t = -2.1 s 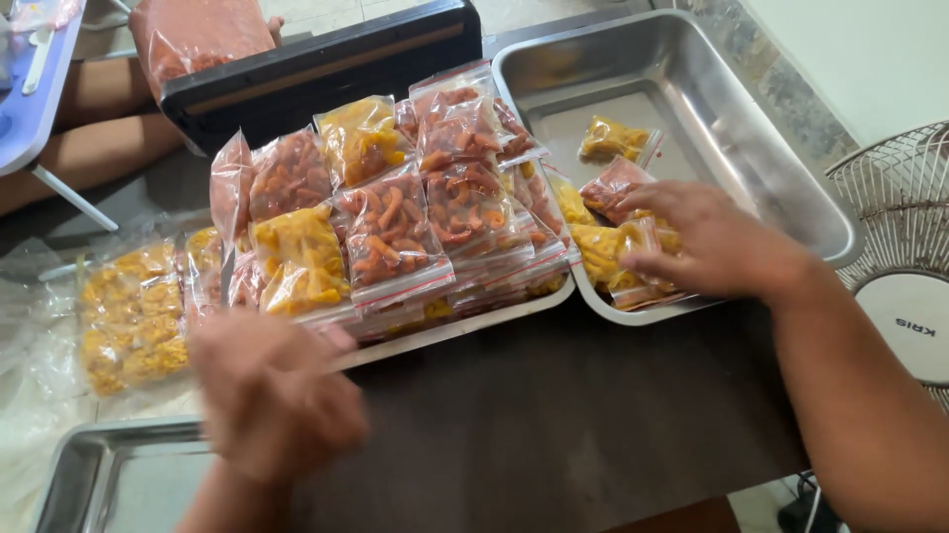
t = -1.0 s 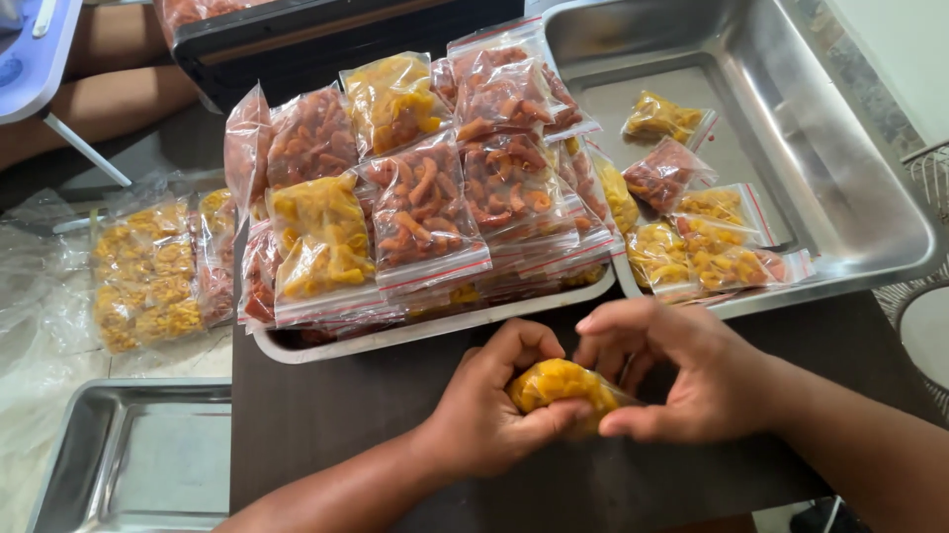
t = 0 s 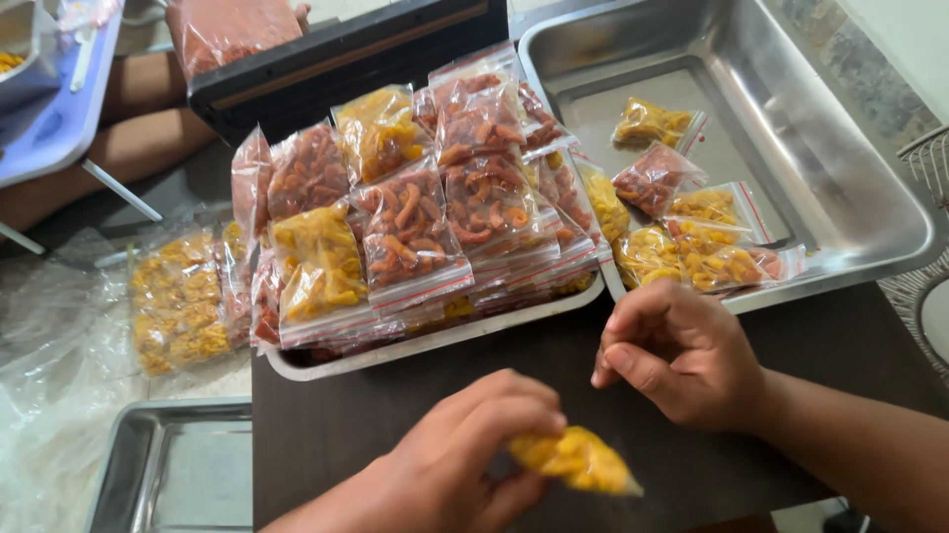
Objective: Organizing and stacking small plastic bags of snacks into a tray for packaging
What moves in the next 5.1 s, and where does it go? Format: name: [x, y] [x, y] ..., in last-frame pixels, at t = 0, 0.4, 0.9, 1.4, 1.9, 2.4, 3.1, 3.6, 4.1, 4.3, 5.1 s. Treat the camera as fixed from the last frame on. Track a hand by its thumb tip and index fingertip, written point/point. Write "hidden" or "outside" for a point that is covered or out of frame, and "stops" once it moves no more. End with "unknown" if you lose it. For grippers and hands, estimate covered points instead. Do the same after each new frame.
small zip bag of yellow snacks: [572, 457] [289, 237] [318, 239] stops
small zip bag of yellow snacks: [715, 213] [715, 213] [715, 213] [715, 213] [699, 214] [747, 205] [585, 355] [579, 386] [581, 381] [574, 379] [586, 355]
left hand: [551, 471]/[558, 423] [289, 255]/[231, 210] [261, 199]/[239, 171] [579, 447]/[587, 417] [608, 454]/[591, 441] [601, 458]/[582, 443] [584, 393]/[561, 369] [564, 407]/[557, 372] [563, 401]/[550, 341] [565, 413]/[550, 339] [573, 397]/[566, 381]
right hand: [613, 354]/[621, 335] [607, 366]/[609, 357] [615, 377]/[617, 368] [711, 199]/[721, 174] [720, 237]/[698, 185] [724, 238]/[803, 222] [595, 367]/[619, 331] [606, 409]/[593, 377] [590, 405]/[594, 383] [588, 396]/[576, 349] [594, 387]/[592, 268]

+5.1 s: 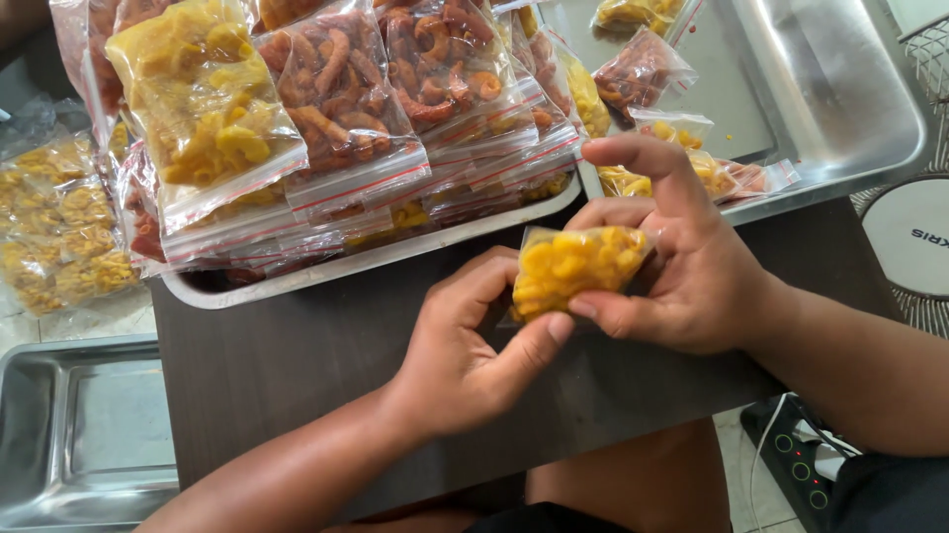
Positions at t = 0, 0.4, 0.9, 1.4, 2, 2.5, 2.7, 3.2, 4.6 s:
small zip bag of yellow snacks: [578, 268] [571, 274] [555, 287] [558, 295] [565, 283] [594, 280] [561, 274] [520, 269] [476, 18]
left hand: [562, 317]/[551, 300] [544, 303]/[543, 288] [518, 298]/[523, 281] [524, 309]/[522, 303] [523, 301]/[528, 302] [582, 339]/[557, 315] [558, 328]/[552, 269] [525, 312]/[521, 237] [582, 357]/[612, 279]
right hand: [581, 305]/[586, 162] [593, 309]/[569, 194] [574, 321]/[588, 299] [573, 332]/[570, 328] [563, 334]/[568, 310] [584, 323]/[616, 316] [596, 310]/[623, 231] [583, 319]/[572, 267] [481, 69]/outside

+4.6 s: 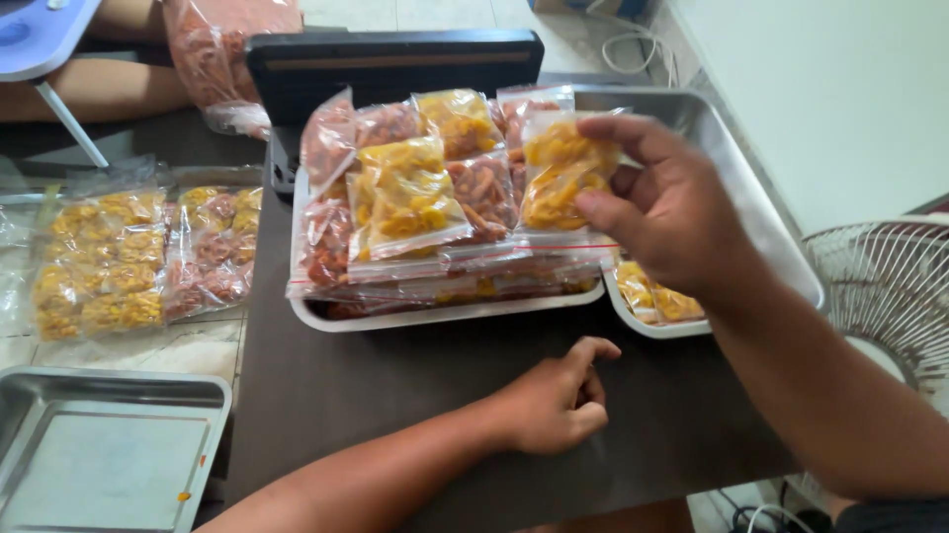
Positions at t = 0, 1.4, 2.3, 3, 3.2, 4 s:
small zip bag of yellow snacks: [565, 176] [532, 181] stops
small zip bag of red snacks: hidden [629, 245] [589, 341] [571, 333] [574, 335] [591, 349]
left hand: [595, 414]/[617, 358] [597, 360]/[590, 376] [580, 343]/[574, 336] [585, 351]/[587, 320] [588, 344]/[554, 359] [576, 330]/[573, 341]
right hand: [581, 202]/[578, 135] [645, 259]/[642, 252] [625, 404]/[601, 346] [596, 340]/[593, 311] [602, 334]/[596, 313] [596, 353]/[590, 295]

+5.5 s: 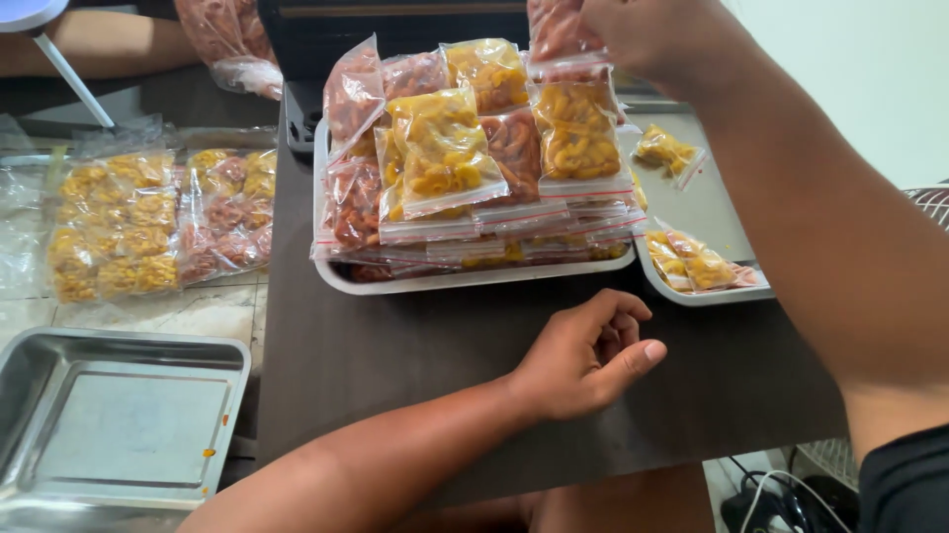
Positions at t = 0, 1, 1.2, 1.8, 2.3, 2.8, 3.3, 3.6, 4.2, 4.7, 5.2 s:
small zip bag of red snacks: [565, 33] [571, 51] stops
small zip bag of yellow snacks: [667, 152] [657, 149] [657, 189] [700, 314] [638, 327] [624, 281] [654, 351] [619, 302] [636, 273] [626, 319] [662, 363]
left hand: [656, 349]/[647, 321] [658, 352]/[646, 328] [655, 351]/[645, 325] [656, 346]/[631, 277] [647, 333]/[644, 312] [622, 302]/[590, 288] [658, 350]/[648, 302] [628, 306]/[624, 300] [635, 302]/[610, 294] [613, 324]/[644, 324] [660, 334]/[638, 263]
right hand: [559, 52]/[542, 61] [644, 213]/[647, 152] [657, 219]/[661, 187] [737, 294]/[667, 299] [659, 311]/[649, 309] [656, 287]/[640, 261] [658, 324]/[656, 321] [658, 303]/[642, 284] [762, 209]/[723, 273] [663, 279]/[659, 293] [657, 358]/[660, 341]

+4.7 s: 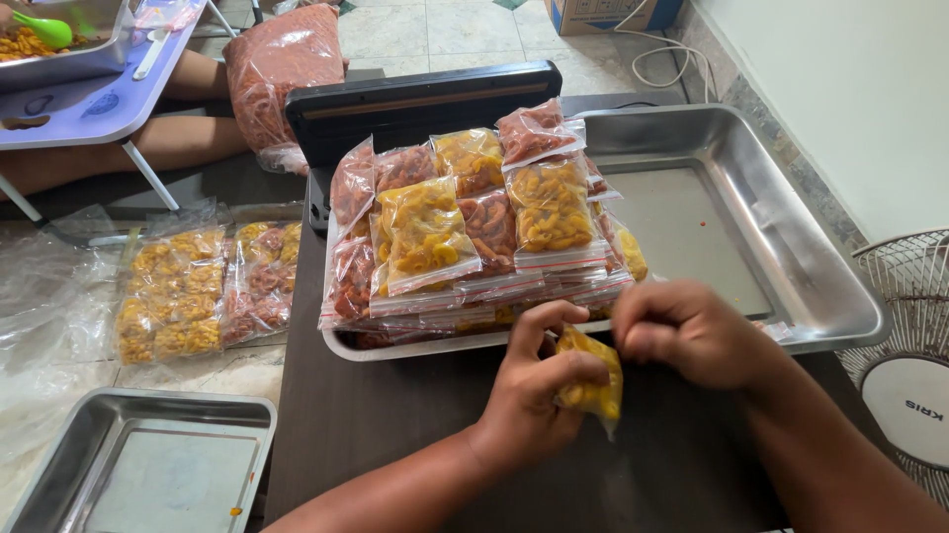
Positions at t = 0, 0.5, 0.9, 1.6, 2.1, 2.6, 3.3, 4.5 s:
small zip bag of yellow snacks: [590, 378] [628, 421] [594, 358] [602, 337] [594, 338] [715, 212] [468, 193] [468, 193]
small zip bag of yellow snacks with a few red pieces: [692, 320] [692, 320] hidden hidden hidden hidden hidden [698, 284]
left hand: [581, 382]/[606, 382] [622, 393]/[596, 323] [601, 377]/[594, 350] [625, 392]/[593, 328] [585, 373]/[592, 339] [644, 414]/[653, 405] [636, 424]/[628, 424] [628, 403]/[632, 377]
right hand: [624, 337]/[627, 349] [625, 416]/[632, 398] [617, 376]/[614, 353] [630, 341]/[651, 335] [631, 358]/[634, 320] [713, 212]/[714, 189] [493, 185]/[484, 143] [700, 309]/[690, 267]

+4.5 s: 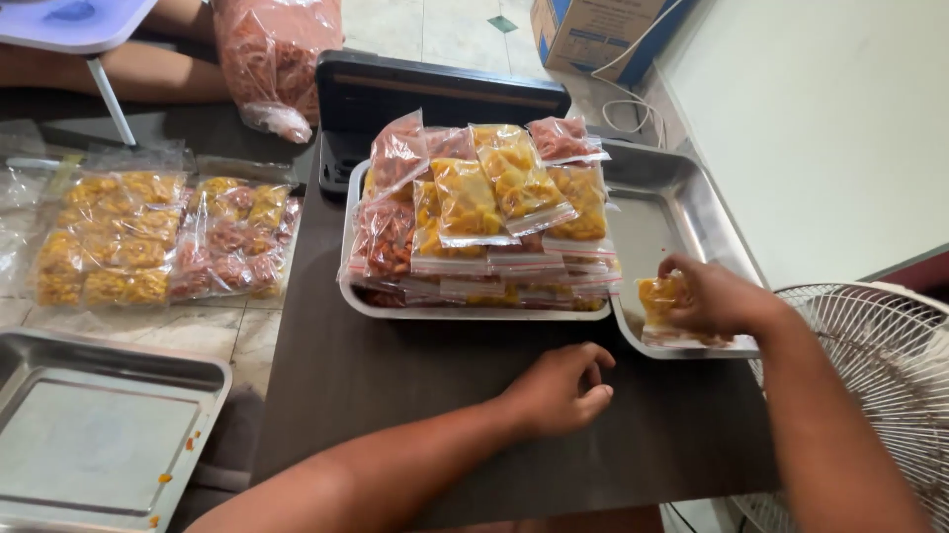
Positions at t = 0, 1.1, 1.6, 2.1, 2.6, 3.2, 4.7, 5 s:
small zip bag of yellow snacks with a few red pieces: [666, 301] [601, 364] [605, 344] [608, 325] [598, 350] [593, 346] [577, 318] [592, 301]
left hand: [609, 390]/[612, 369] [609, 391]/[597, 362] [603, 373]/[588, 350] [591, 342]/[577, 324] [597, 348]/[576, 327] [572, 329]/[566, 302] [558, 315]/[549, 308] [573, 326]/[557, 323]
right hand: [669, 320]/[663, 285] [612, 356]/[623, 332] [634, 372]/[624, 336] [649, 313]/[652, 329] [642, 395]/[619, 394] [585, 369]/[575, 357] [615, 343]/[616, 294] [618, 310]/[617, 305]

